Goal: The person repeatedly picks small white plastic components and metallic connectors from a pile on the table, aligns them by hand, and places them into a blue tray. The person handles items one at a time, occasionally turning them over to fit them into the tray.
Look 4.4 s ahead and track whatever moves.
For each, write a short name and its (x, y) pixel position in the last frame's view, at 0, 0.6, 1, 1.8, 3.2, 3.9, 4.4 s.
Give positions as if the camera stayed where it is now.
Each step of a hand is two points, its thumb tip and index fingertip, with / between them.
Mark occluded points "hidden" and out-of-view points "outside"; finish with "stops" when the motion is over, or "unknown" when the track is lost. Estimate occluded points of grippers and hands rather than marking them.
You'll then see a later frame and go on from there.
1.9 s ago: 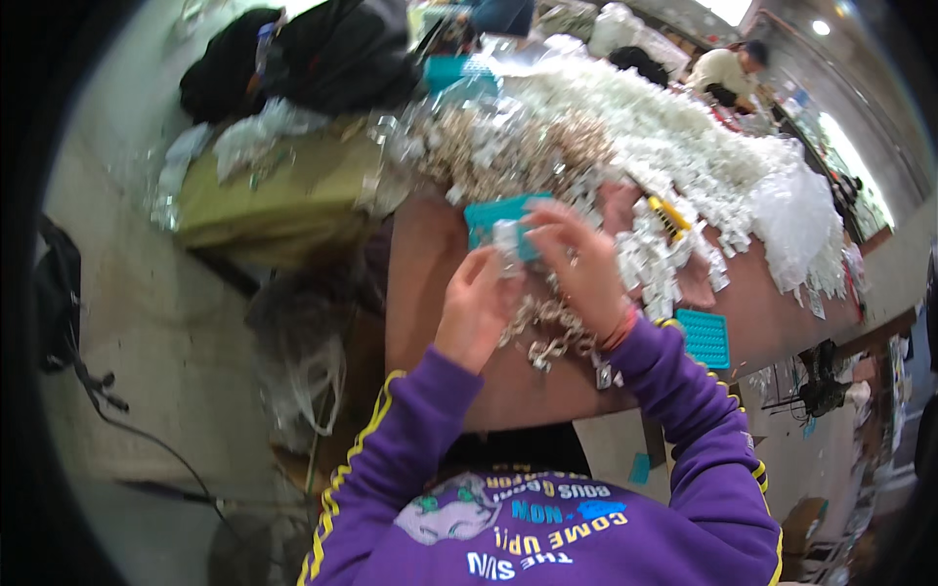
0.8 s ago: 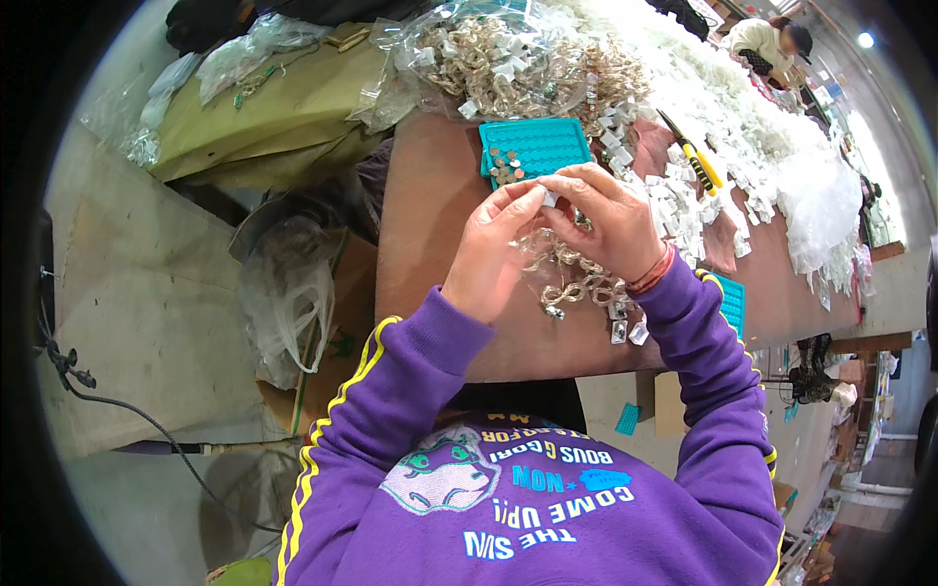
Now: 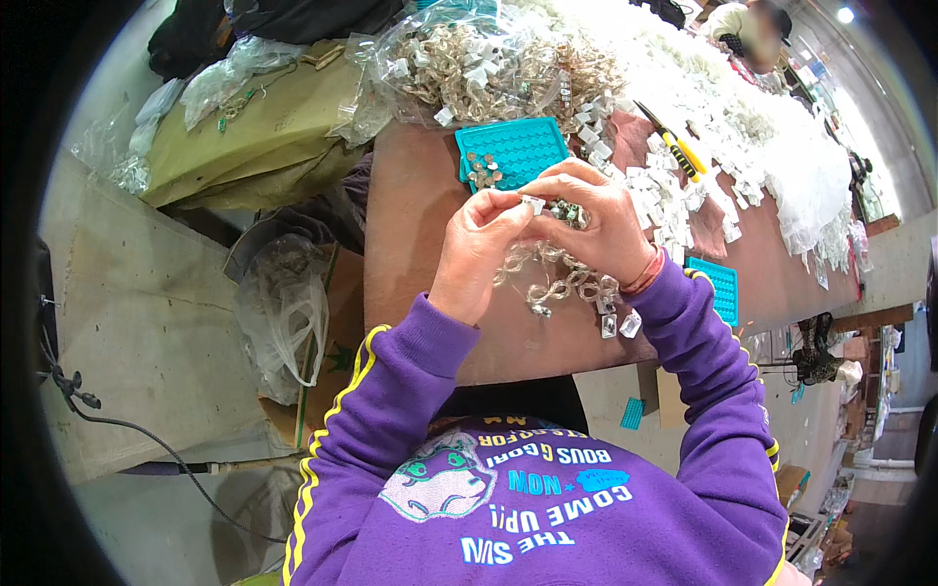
white battery case with LED wire: (533, 205) (525, 210) (529, 203) (498, 181) (525, 206) (539, 223) (536, 216)
left hand: (523, 207)/(525, 196) (521, 210)/(517, 205) (524, 204)/(523, 196) (476, 182)/(482, 161) (508, 199)/(524, 183) (529, 212)/(539, 199) (519, 204)/(536, 195)
right hand: (534, 215)/(525, 193) (540, 207)/(531, 199) (538, 215)/(532, 193) (568, 197)/(564, 179) (554, 199)/(547, 191) (556, 219)/(522, 194) (556, 213)/(563, 206)

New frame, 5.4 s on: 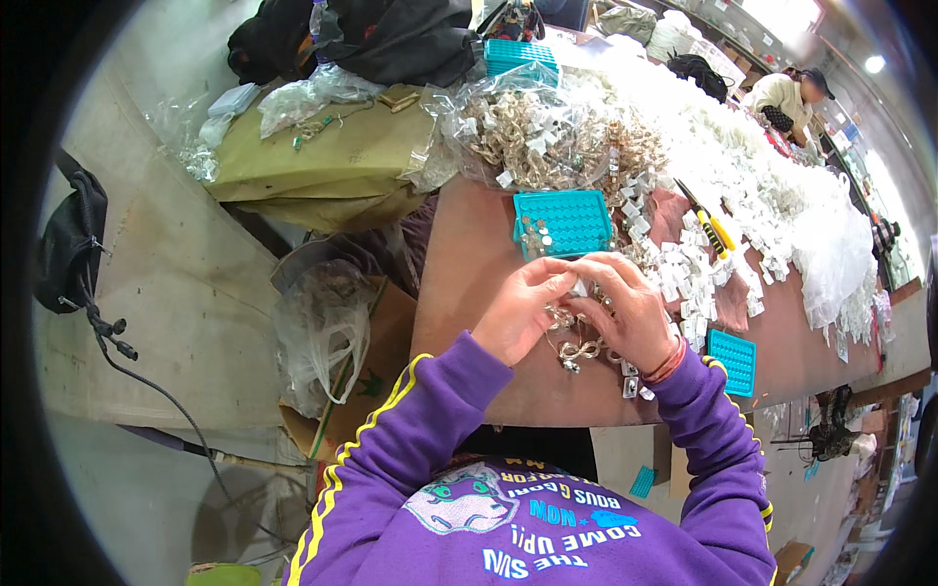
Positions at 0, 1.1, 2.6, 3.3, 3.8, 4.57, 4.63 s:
white hinged battery case: (630, 384) (630, 384) (633, 387) (643, 377) (570, 319) (518, 268) (510, 266)
coiled LED wire with circuit board: hidden hidden hidden hidden (608, 331) (583, 296) (580, 299)
left hand: (565, 273)/(576, 272) (493, 222)/(565, 217) (621, 386)/(622, 380) (625, 366)/(636, 362) (565, 304)/(580, 310) (504, 277)/(515, 261) (496, 277)/(509, 261)
right hand: (578, 296)/(576, 268) (677, 288)/(687, 260) (705, 341)/(727, 311) (701, 368)/(722, 339) (639, 327)/(635, 286) (581, 288)/(589, 268) (575, 291)/(581, 271)

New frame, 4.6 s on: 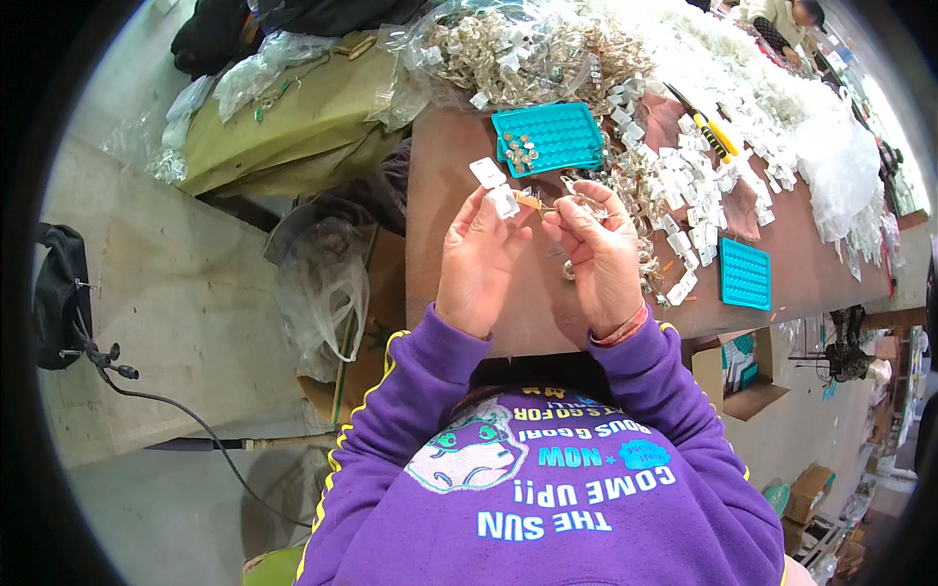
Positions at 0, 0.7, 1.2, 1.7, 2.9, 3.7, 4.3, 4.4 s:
white hinged battery case: (495, 188) (494, 190) (514, 184) (523, 183) (517, 193) (518, 187) (491, 169) (490, 167)
coiled LED wire with circuit board: (577, 214) (564, 226) (552, 236) (561, 243) (546, 271) (545, 253) (530, 221) (523, 227)
left hand: (482, 202)/(494, 183) (476, 199)/(493, 182) (503, 194)/(509, 182) (529, 201)/(520, 186) (534, 208)/(518, 200) (511, 191)/(515, 191) (480, 174)/(485, 172) (481, 175)/(487, 172)
right hand: (571, 205)/(575, 184) (540, 221)/(534, 210) (561, 193)/(557, 185) (553, 197)/(548, 199) (544, 227)/(542, 230) (540, 220)/(541, 222) (537, 134)/(536, 129) (527, 138)/(527, 134)

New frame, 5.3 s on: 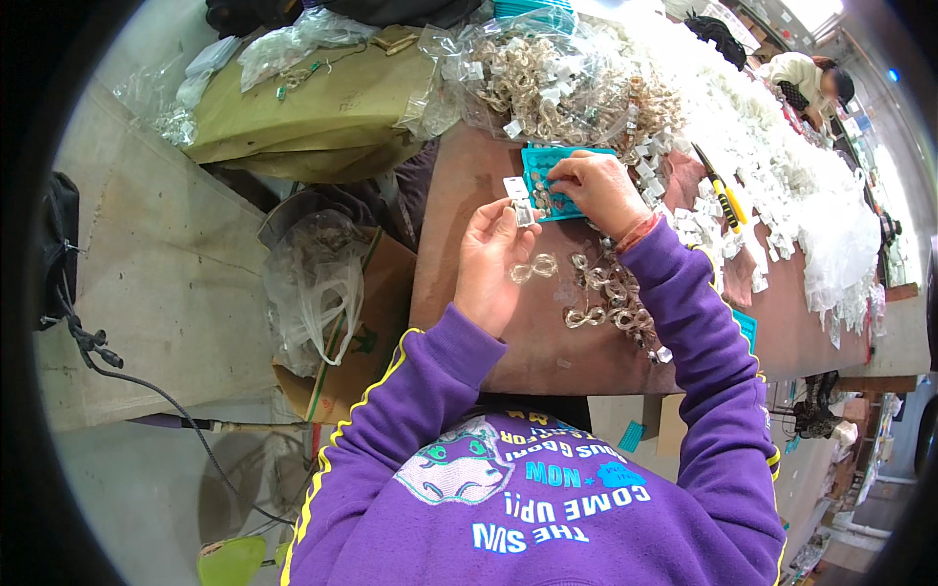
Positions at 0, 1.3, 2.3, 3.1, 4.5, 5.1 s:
white hinged battery case: (519, 202) (523, 189) (547, 202) (535, 204) (549, 211) (545, 214)
coiled LED wire with circuit board: (533, 268) (536, 247) (540, 262) (545, 265) stops
left hand: (505, 209)/(512, 200) (509, 194)/(515, 189) (534, 208)/(536, 203) (520, 206)/(527, 201) (538, 216)/(540, 211) (531, 213)/(537, 209)
right hand: (558, 186)/(554, 180) (563, 176)/(559, 172) (561, 218)/(556, 208) (574, 167)/(571, 159) (564, 211)/(560, 197) (562, 228)/(554, 212)

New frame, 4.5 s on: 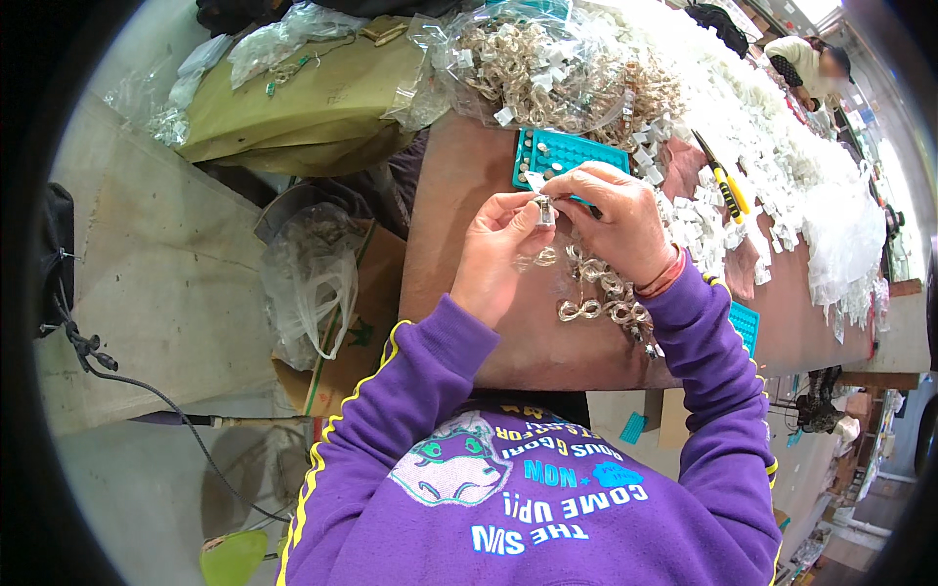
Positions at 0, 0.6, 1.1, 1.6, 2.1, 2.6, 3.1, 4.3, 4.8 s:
white hinged battery case: (541, 201) (537, 204) (555, 216) (538, 217) (540, 207) (523, 190) (533, 195) (556, 226) (559, 234)
coiled LED wire with circuit board: (536, 259) (540, 261) (552, 276) (536, 260) (536, 247) (542, 224) hidden (543, 265) (539, 270)
left hand: (530, 206)/(532, 201) (522, 203)/(529, 198) (535, 209)/(555, 201) (521, 205)/(542, 197) (518, 200)/(534, 196) (502, 198)/(508, 182) (511, 203)/(513, 183) (533, 215)/(549, 204) (543, 223)/(558, 215)
right hand: (556, 201)/(551, 186) (554, 218)/(545, 202) (552, 194)/(548, 194) (543, 235)/(538, 203) (543, 222)/(543, 192) (545, 278)/(537, 261) (529, 252)/(525, 240) (570, 216)/(571, 211) (572, 231)/(576, 227)

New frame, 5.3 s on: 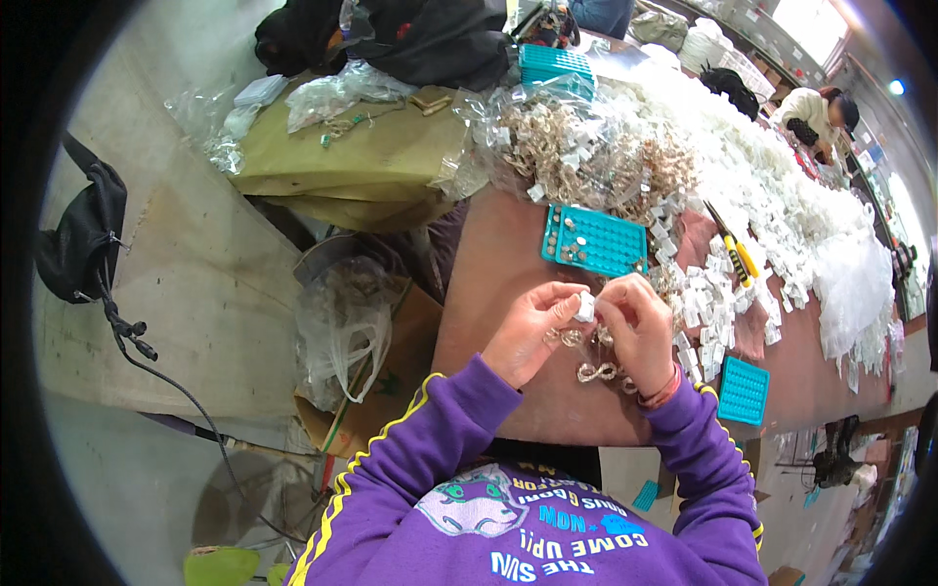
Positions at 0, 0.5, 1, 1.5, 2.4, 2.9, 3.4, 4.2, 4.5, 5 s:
clear plastic bag of string lights: (553, 144) (553, 144) (553, 144) (553, 144) (553, 144) (548, 145) (549, 150) (544, 89) (541, 109) (520, 108)
right hand: (601, 305)/(605, 302) (599, 304)/(603, 300) (603, 302)/(605, 298) (601, 305)/(603, 303) (684, 353)/(688, 345) (621, 192)/(643, 210) (594, 170)/(614, 199) (605, 55)/(615, 78) (609, 76)/(613, 96) (562, 42)/(573, 46)

